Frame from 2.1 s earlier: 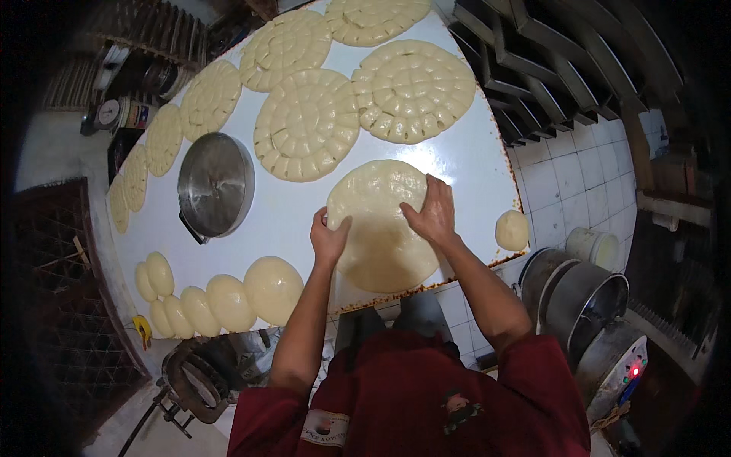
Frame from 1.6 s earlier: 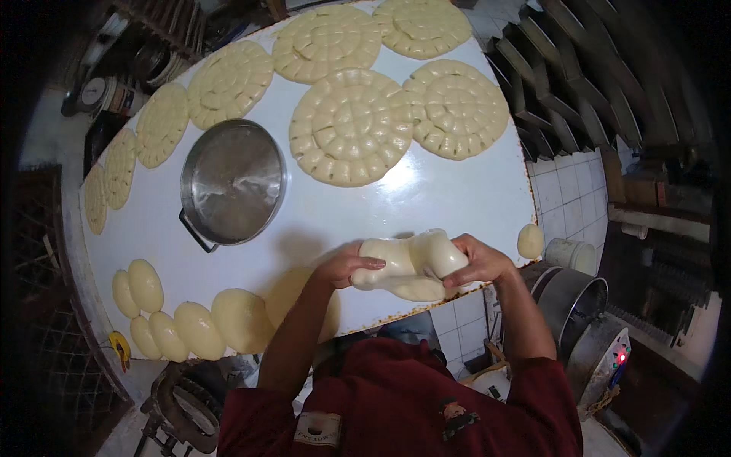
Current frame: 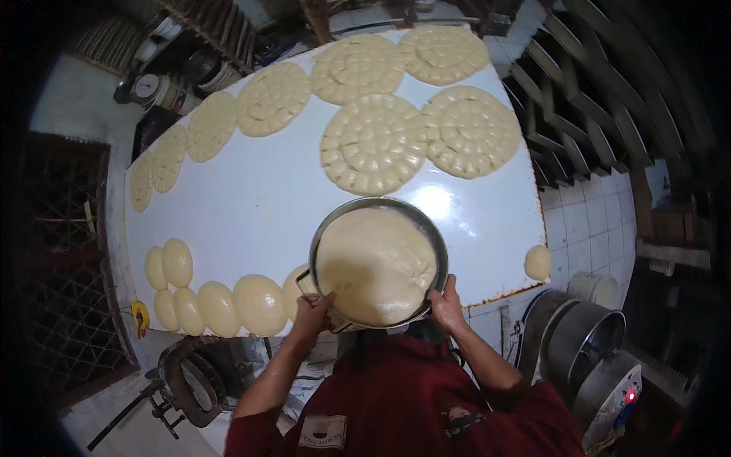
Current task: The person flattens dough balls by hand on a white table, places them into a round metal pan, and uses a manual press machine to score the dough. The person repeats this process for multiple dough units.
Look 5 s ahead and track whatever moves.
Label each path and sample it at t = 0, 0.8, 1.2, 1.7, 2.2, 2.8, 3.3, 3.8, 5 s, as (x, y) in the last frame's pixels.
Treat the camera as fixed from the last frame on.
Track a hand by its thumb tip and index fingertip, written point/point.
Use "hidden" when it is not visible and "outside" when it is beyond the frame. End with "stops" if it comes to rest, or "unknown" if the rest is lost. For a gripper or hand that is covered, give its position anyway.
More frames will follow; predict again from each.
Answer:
large flattened dough round: (376, 265) (437, 252) (439, 254) (440, 253) (436, 268) stops
round metal pan with handle: (378, 263) (441, 253) (441, 253) (443, 251) (439, 266) stops
left hand: (332, 293)/(317, 297) (413, 271)/(403, 244) (433, 249)/(428, 220) (446, 243)/(455, 216) (428, 258)/(413, 229) (439, 260)/(433, 233) (456, 267)/(466, 241) (480, 273)/(476, 233) (434, 268)/(416, 242)
right hand: (430, 291)/(439, 279) (428, 269)/(439, 236) (437, 246)/(449, 219) (447, 249)/(465, 223) (441, 254)/(450, 228) (449, 265)/(470, 242) (470, 270)/(486, 254) (491, 276)/(493, 265) (441, 266)/(468, 244)

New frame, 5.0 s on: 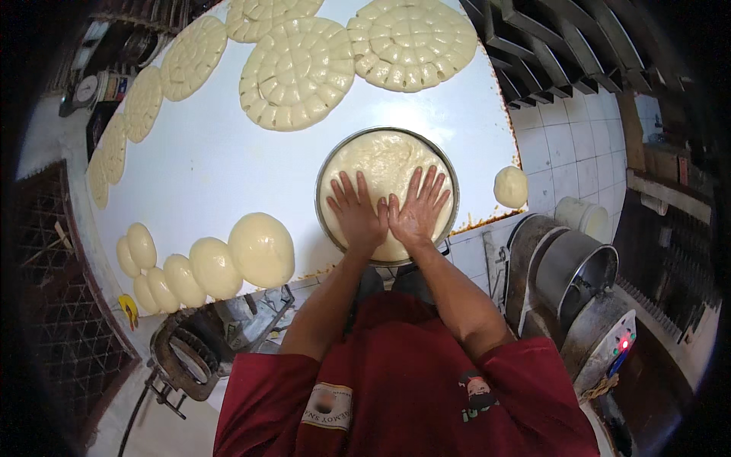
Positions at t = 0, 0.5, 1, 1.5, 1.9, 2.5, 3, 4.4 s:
large flattened dough round: (387, 195) (389, 198) (386, 202) (385, 203) (382, 202) (385, 204) (380, 239) (248, 310)
round metal pan with handle: (387, 197) (376, 198) (387, 212) (401, 215) (380, 206) (378, 210) (377, 279) (200, 359)
left hand: (384, 201)/(358, 173) (386, 203)/(365, 172) (390, 199)/(376, 163) (419, 210)/(414, 173) (440, 219)/(441, 181) (416, 245)/(426, 209) (421, 245)/(418, 212) (243, 344)/(255, 336)
right hand: (392, 197)/(422, 169) (393, 194)/(410, 161) (400, 202)/(420, 173) (448, 201)/(458, 185) (471, 189)/(469, 190) (472, 193)/(471, 198) (450, 247)/(445, 248) (259, 292)/(278, 275)

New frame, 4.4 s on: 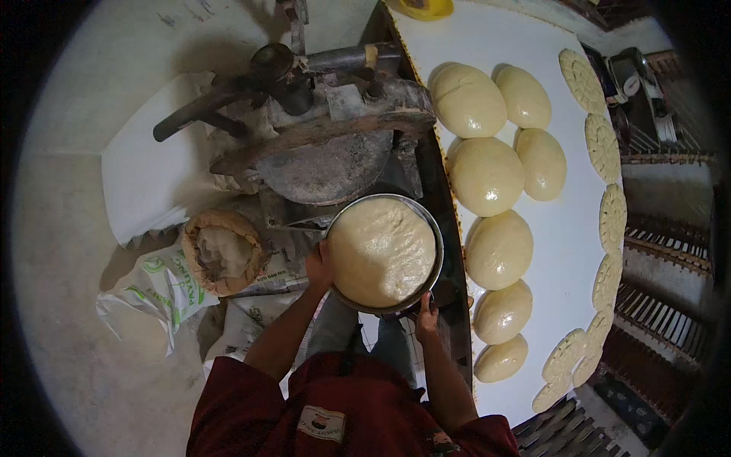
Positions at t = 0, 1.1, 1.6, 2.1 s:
round metal pan with handle: (384, 255) (213, 209) (233, 345) (233, 345)
long metal dough press lever: (200, 109) hidden outside (513, 250)
left hand: (324, 239)/(328, 247) (345, 208)/(348, 209) (336, 278)/(329, 272) (334, 347)/(328, 342)

